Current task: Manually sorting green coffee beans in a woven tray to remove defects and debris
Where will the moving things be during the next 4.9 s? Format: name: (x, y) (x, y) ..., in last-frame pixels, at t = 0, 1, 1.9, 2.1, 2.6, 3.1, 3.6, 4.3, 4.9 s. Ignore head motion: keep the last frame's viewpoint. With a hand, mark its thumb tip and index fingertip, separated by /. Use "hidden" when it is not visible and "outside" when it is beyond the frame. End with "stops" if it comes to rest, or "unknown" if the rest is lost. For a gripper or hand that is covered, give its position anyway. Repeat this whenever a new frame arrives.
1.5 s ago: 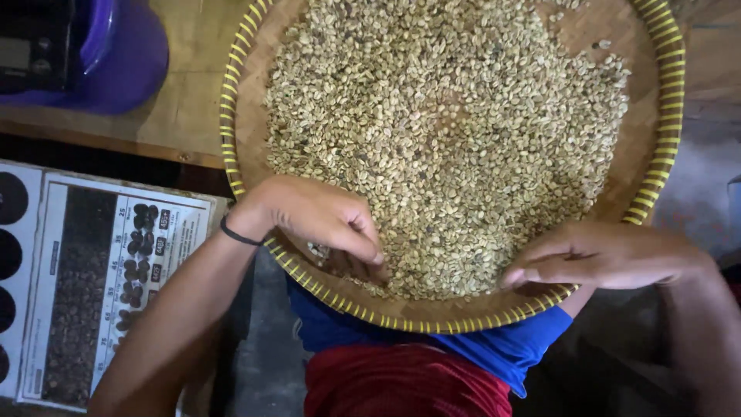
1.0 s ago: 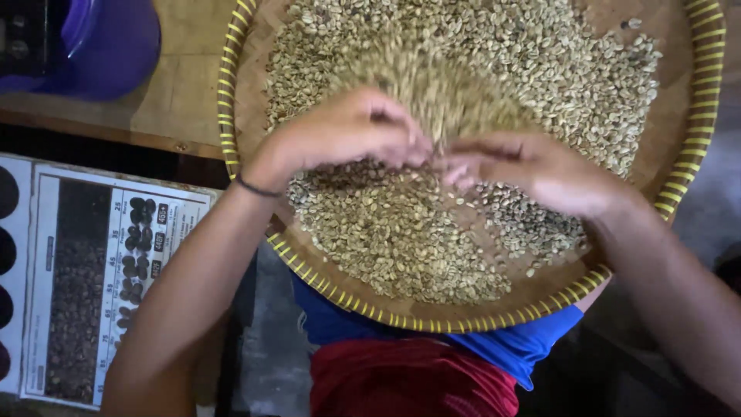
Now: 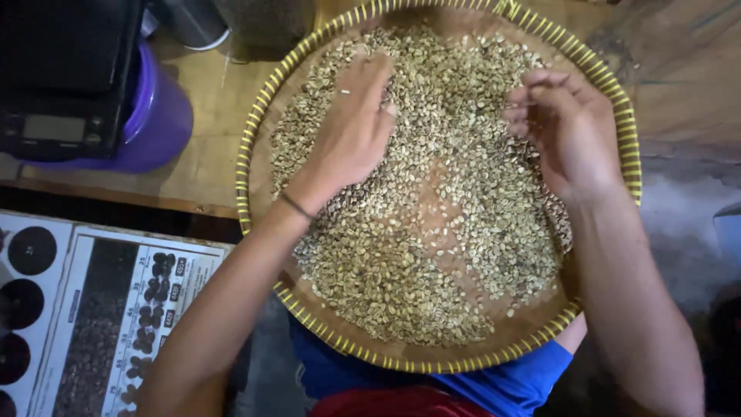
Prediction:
left hand: (388, 106)/(390, 56) (369, 149)/(385, 117) (391, 171)/(398, 162) (388, 171)/(397, 161) (392, 169)/(397, 162) (380, 120)/(381, 117) (378, 139)/(389, 142) (381, 166)/(382, 168) (402, 175)/(407, 172)
right hand: (540, 95)/(530, 81) (434, 160)/(444, 116) (447, 162)/(439, 154) (445, 165)/(439, 158) (451, 143)/(459, 140) (424, 156)/(418, 144) (427, 158)/(426, 155) (422, 154)/(414, 145) (475, 125)/(471, 118)

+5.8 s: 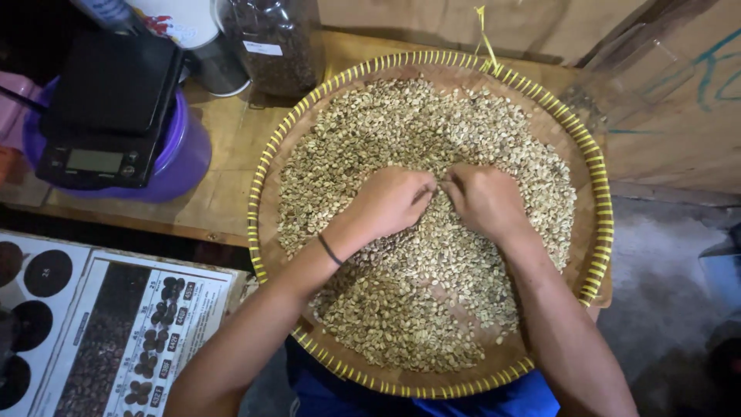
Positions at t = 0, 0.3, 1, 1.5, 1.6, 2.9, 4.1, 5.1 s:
left hand: (426, 203)/(430, 202) (429, 203)/(434, 202) (404, 163)/(408, 175) (387, 153)/(385, 169) (392, 159)/(391, 174) (376, 171)/(390, 154) (386, 170)/(388, 167) (392, 172)/(399, 168)
right hand: (448, 191)/(448, 191) (448, 197)/(458, 198) (485, 158)/(490, 144) (459, 185)/(459, 175) (459, 183)/(459, 175) (415, 171)/(418, 163) (425, 192)/(423, 186) (425, 191)/(421, 185)

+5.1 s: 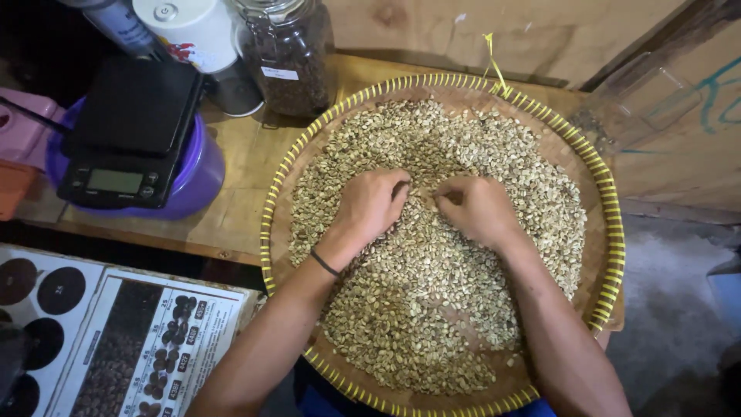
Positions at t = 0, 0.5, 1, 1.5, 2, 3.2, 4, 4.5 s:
left hand: (402, 191)/(408, 187) (391, 199)/(398, 203) (394, 200)/(393, 205) (393, 185)/(399, 191) (385, 167)/(392, 171) (394, 227)/(389, 225) (378, 169)/(384, 166) (391, 196)/(397, 191)
right hand: (435, 210)/(431, 204) (423, 197)/(416, 186) (423, 200)/(408, 196) (418, 202)/(414, 195) (423, 209)/(422, 206) (438, 193)/(426, 191) (405, 224)/(397, 217) (411, 215)/(412, 211)

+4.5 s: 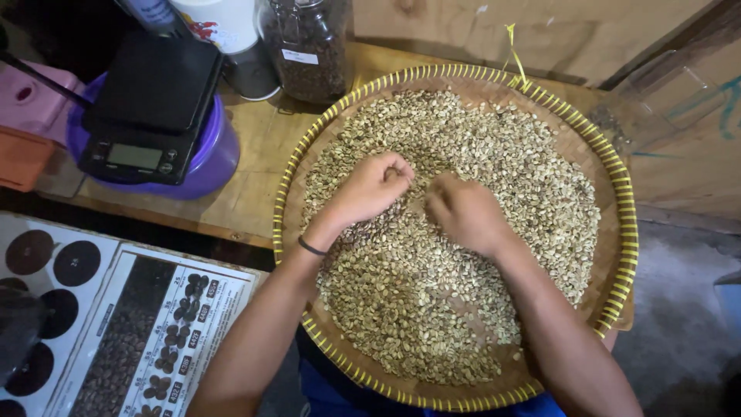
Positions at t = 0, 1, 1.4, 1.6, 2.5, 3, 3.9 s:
left hand: (407, 186)/(413, 182) (398, 147)/(401, 163) (421, 197)/(423, 200) (411, 218)/(414, 214) (408, 203)/(413, 203) (418, 221)/(423, 219) (440, 223)/(444, 223)
right hand: (425, 207)/(426, 203) (433, 188)/(427, 178) (447, 188)/(445, 186) (467, 182)/(455, 178) (456, 212)/(446, 202) (454, 218)/(444, 209) (470, 222)/(465, 222)

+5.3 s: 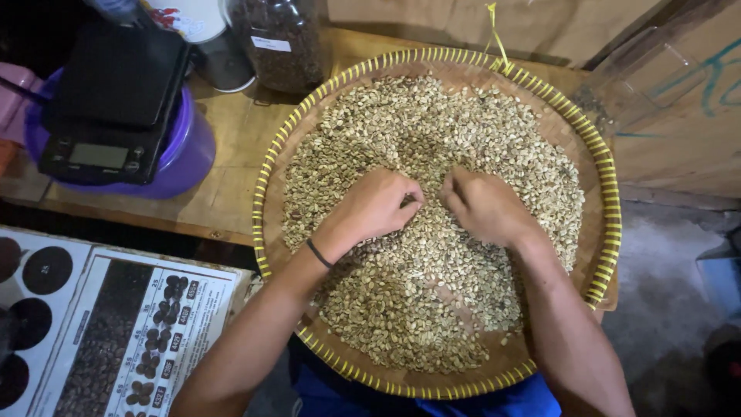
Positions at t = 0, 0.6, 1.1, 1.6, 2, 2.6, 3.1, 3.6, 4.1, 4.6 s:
left hand: (416, 208)/(419, 206) (407, 211)/(410, 208) (399, 193)/(397, 191) (392, 160)/(396, 156) (412, 225)/(410, 226) (403, 233)/(392, 235) (402, 230)/(395, 235) (404, 235)/(397, 234) (396, 171)/(401, 182) (397, 170)/(398, 171)
right hand: (445, 204)/(450, 202) (458, 191)/(441, 198) (426, 218)/(425, 197) (440, 209)/(435, 201) (444, 204)/(431, 199) (427, 209)/(420, 200) (419, 214)/(414, 203) (435, 201)/(435, 193) (417, 207)/(415, 204) (473, 174)/(450, 180)

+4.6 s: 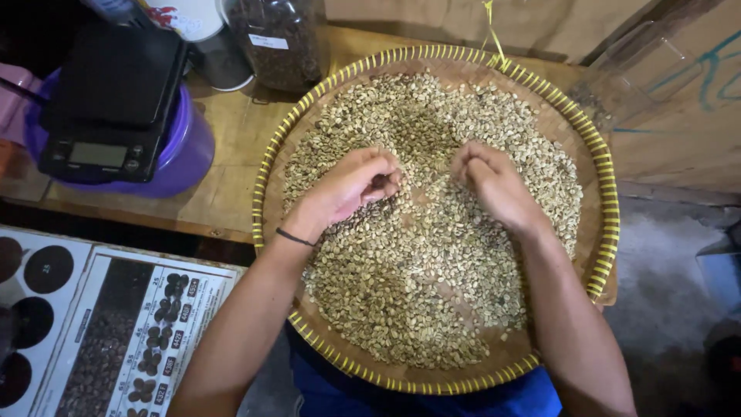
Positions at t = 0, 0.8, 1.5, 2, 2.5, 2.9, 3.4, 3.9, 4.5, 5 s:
left hand: (395, 166)/(396, 167) (407, 200)/(405, 198) (421, 211)/(425, 213) (410, 200)/(407, 201) (408, 199)/(405, 197) (426, 216)/(428, 216) (422, 192)/(420, 194) (396, 150)/(401, 152) (452, 188)/(456, 134) (445, 196)/(439, 153)
right hand: (471, 169)/(448, 176) (439, 204)/(431, 197) (469, 165)/(452, 169) (433, 213)/(426, 203) (462, 174)/(455, 174) (462, 181)/(446, 194) (453, 225)/(449, 217) (440, 170)/(428, 179) (445, 173)/(418, 178) (457, 186)/(463, 203)

